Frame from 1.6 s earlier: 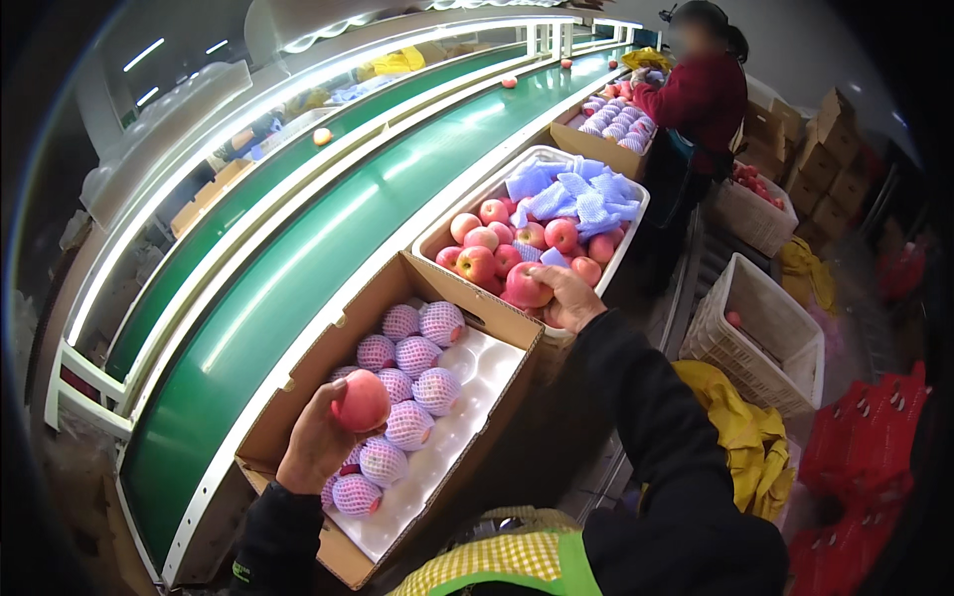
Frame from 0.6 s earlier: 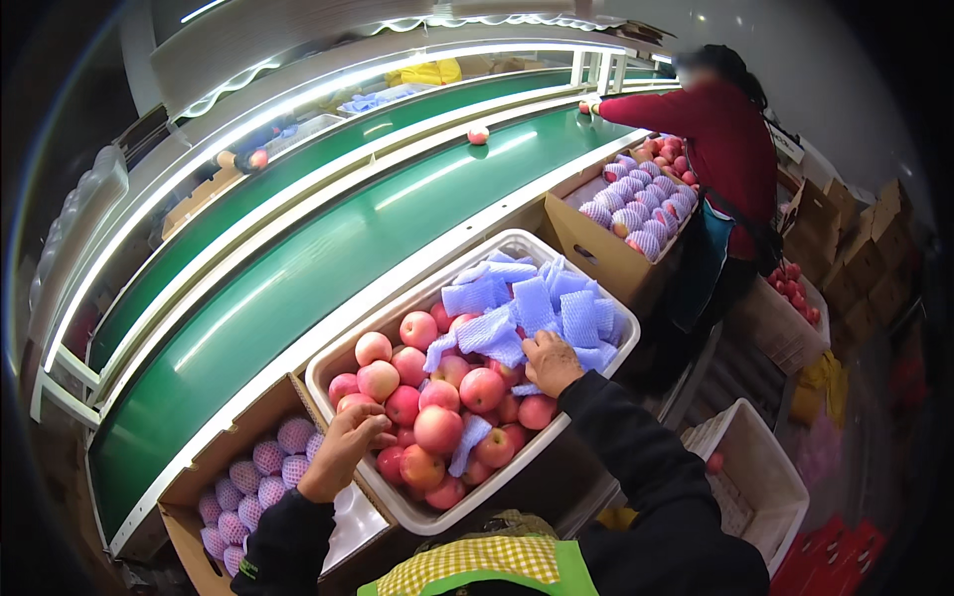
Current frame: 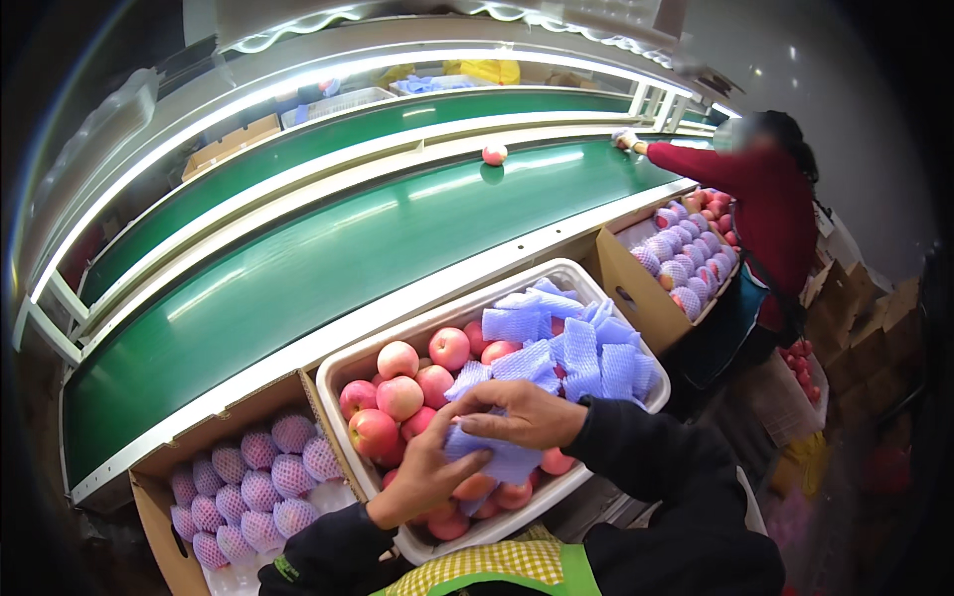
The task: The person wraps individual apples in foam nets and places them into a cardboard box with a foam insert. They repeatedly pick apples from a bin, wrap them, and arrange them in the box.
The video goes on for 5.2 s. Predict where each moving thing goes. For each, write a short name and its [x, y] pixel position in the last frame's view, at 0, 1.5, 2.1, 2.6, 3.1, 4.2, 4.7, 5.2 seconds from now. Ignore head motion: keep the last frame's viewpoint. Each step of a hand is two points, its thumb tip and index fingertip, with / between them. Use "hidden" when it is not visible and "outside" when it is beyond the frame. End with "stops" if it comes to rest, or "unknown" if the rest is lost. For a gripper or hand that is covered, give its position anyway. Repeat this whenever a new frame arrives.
pink-yellow apple: [493, 153] [422, 255] [469, 319] [517, 385] [517, 385] [533, 390] [562, 476] [522, 404]
purple foam net: [495, 451] [453, 446] [474, 379] [502, 455] [499, 454] [542, 376] [520, 449] [512, 403]
purple foam net: hidden [422, 458] [442, 427] [425, 445] stops
left hand: [488, 456]/[471, 406] [430, 455]/[411, 429] [422, 425]/[406, 395] [498, 450]/[491, 429] [506, 463]/[500, 445] [529, 389]/[496, 373] [502, 460]/[531, 421] [511, 457]/[511, 447]
right hand: [471, 415]/[466, 408] [399, 266]/[396, 259] [501, 366]/[500, 376] [531, 454]/[532, 443] [518, 481]/[501, 465] [537, 405]/[516, 387] [611, 481]/[517, 447] [516, 446]/[514, 361]

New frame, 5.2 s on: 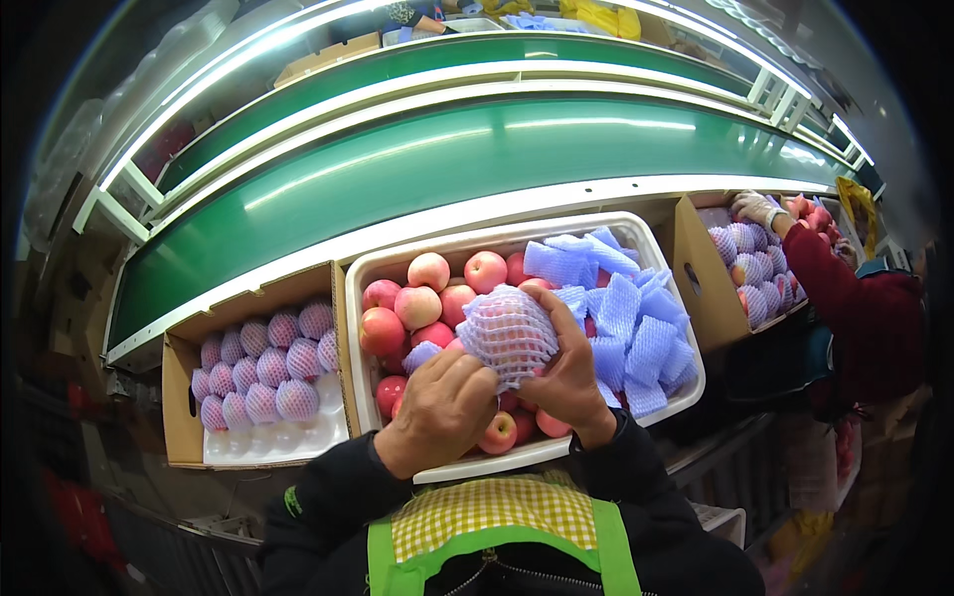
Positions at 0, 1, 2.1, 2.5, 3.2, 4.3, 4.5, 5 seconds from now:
pink-yellow apple: [510, 337] [295, 409] [222, 447] [228, 451] hidden [211, 445] stops
purple foam net: [507, 335] [291, 410] [221, 447] [227, 451] hidden [211, 445] stops
purple foam net: hidden hidden hidden hidden [481, 312] [409, 413] [393, 418] [515, 407]
left hand: [489, 392]/[487, 380] [305, 422]/[291, 374] [224, 449]/[227, 439] [231, 460]/[222, 443] [305, 364]/[308, 341] [405, 416]/[402, 405] [422, 455]/[419, 444] [459, 423]/[455, 366]
right hand: [498, 382]/[525, 293] [424, 415]/[401, 364] [367, 416]/[365, 388] [369, 428]/[364, 400] [498, 313]/[489, 296] [400, 453]/[405, 430] [411, 449]/[403, 442] [545, 428]/[522, 383]

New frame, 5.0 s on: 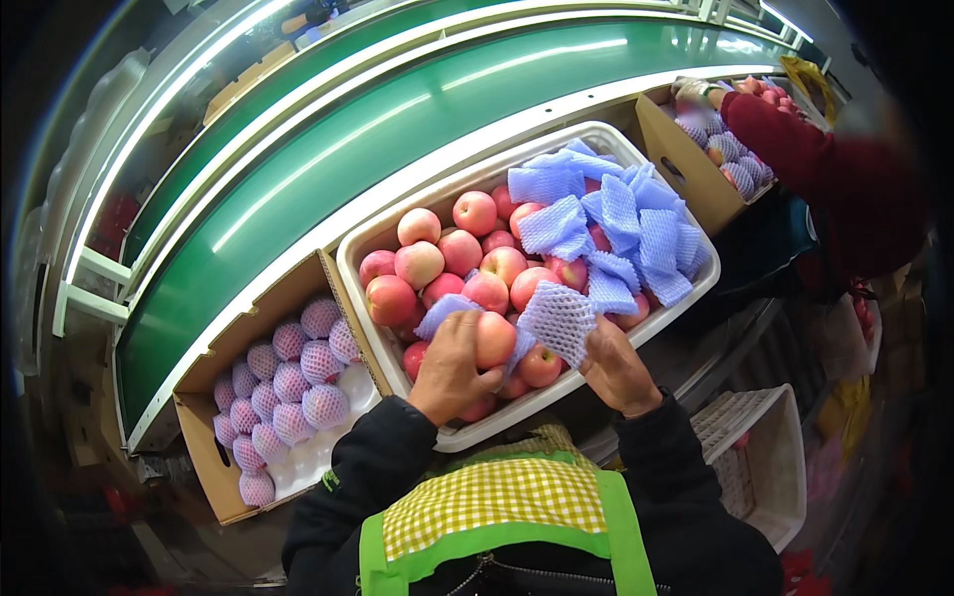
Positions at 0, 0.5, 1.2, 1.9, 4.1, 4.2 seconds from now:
red apple: [490, 340] [510, 384] [465, 337] [402, 391] [269, 476] [269, 476]
purple foam net: [558, 320] [488, 343] [459, 339] [380, 402] [269, 476] [269, 476]
purple foam net: [444, 313] [444, 313] [444, 313] [444, 313] [441, 323] [419, 340]
left hand: [499, 367]/[477, 309] [461, 359]/[481, 334] [469, 400]/[459, 389] [454, 413]/[409, 337] [399, 386]/[393, 363] [413, 381]/[407, 359]
right hand: [593, 333]/[552, 302] [547, 410]/[493, 339] [471, 376]/[493, 294] [458, 401]/[446, 331] [453, 329]/[461, 319] [448, 337]/[457, 328]

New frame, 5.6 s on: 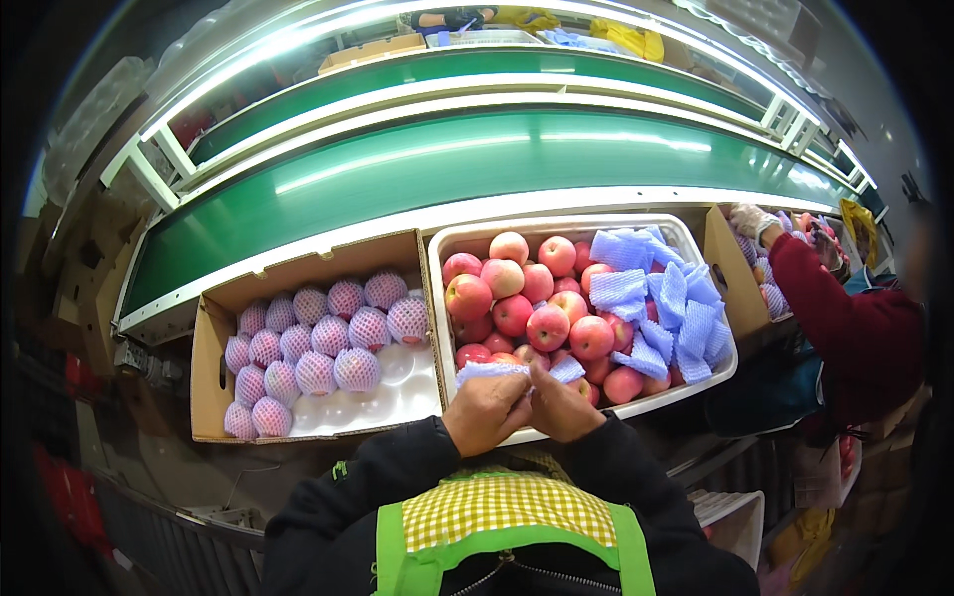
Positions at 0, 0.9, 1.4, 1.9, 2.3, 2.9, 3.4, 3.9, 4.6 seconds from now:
red apple: [468, 297] [513, 367] [527, 428] [515, 340] [517, 350] [472, 371] [433, 393] [291, 405] [299, 423]
purple foam net: [492, 374] [529, 338] [490, 396] [510, 339] [516, 348] [467, 362] [431, 393] [289, 404] [299, 422]
left hand: [529, 400]/[526, 389] [465, 364]/[461, 335] [470, 410]/[519, 378] [484, 390]/[480, 378] [479, 369]/[480, 335] [449, 413]/[459, 346] [416, 436]/[387, 360] [294, 409]/[289, 392] [284, 421]/[282, 410]
right hand: [534, 365]/[494, 369] [526, 390]/[510, 342] [574, 446]/[487, 387] [497, 383]/[525, 305] [497, 384]/[546, 307] [497, 340]/[462, 346] [445, 413]/[437, 359] [444, 423]/[431, 365] [464, 403]/[455, 371]

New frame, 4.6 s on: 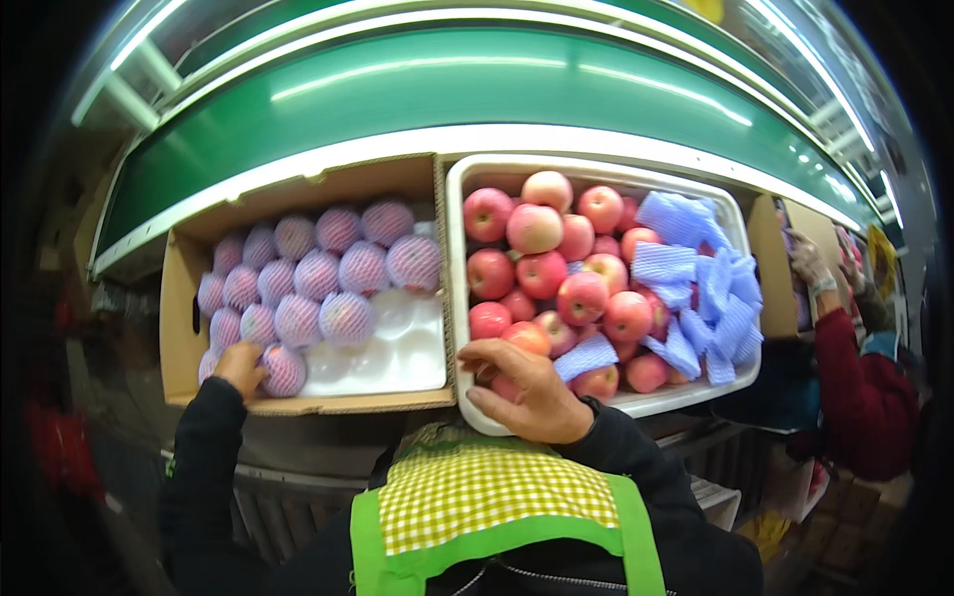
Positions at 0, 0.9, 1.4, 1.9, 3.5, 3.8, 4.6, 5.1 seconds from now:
red apple: [628, 316] [628, 316] [628, 316] [628, 316] [612, 361] [603, 431] [592, 339] [539, 354]
purple foam net: [586, 356] [567, 357] [532, 348] [510, 358] [630, 334] [567, 375] [579, 334] [534, 351]
left hand: [266, 367]/[263, 353] [555, 380]/[555, 369] [533, 373]/[529, 344] [506, 367]/[511, 339] [603, 385]/[622, 320] [587, 361]/[614, 360] [552, 349]/[562, 323] [531, 333]/[548, 326]
right hand: [482, 386]/[476, 347] [589, 377]/[606, 346] [545, 364]/[529, 356] [510, 400]/[512, 371] [617, 390]/[615, 330] [648, 478]/[585, 374] [559, 366]/[644, 310] [559, 406]/[580, 312]

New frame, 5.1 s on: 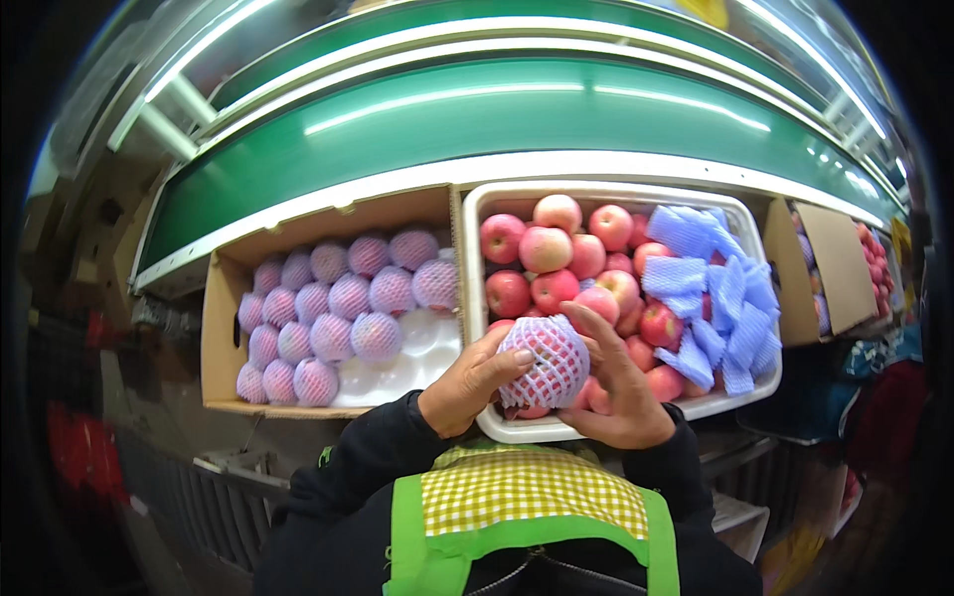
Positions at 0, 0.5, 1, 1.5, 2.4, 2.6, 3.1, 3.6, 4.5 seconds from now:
red apple: [543, 362] [436, 387] [360, 380] [360, 377] [358, 380] [356, 379] [358, 378] [357, 378] [367, 415]
purple foam net: [543, 362] [426, 388] [358, 380] [359, 376] [357, 379] [356, 379] [358, 378] [357, 378] [367, 415]
left hand: [528, 340]/[550, 336] [474, 421]/[438, 340] [362, 387]/[351, 357] [367, 401]/[359, 359] [356, 390]/[365, 362] [353, 374]/[355, 364] [352, 360]/[352, 358] [344, 371]/[346, 350] [594, 395]/[609, 370]
right hand: [562, 410]/[572, 318] [499, 434]/[496, 366] [520, 414]/[516, 368] [511, 410]/[507, 373] [507, 413]/[500, 378] [511, 415]/[507, 380] [502, 424]/[495, 392] [609, 372]/[621, 343] [604, 393]/[608, 396]

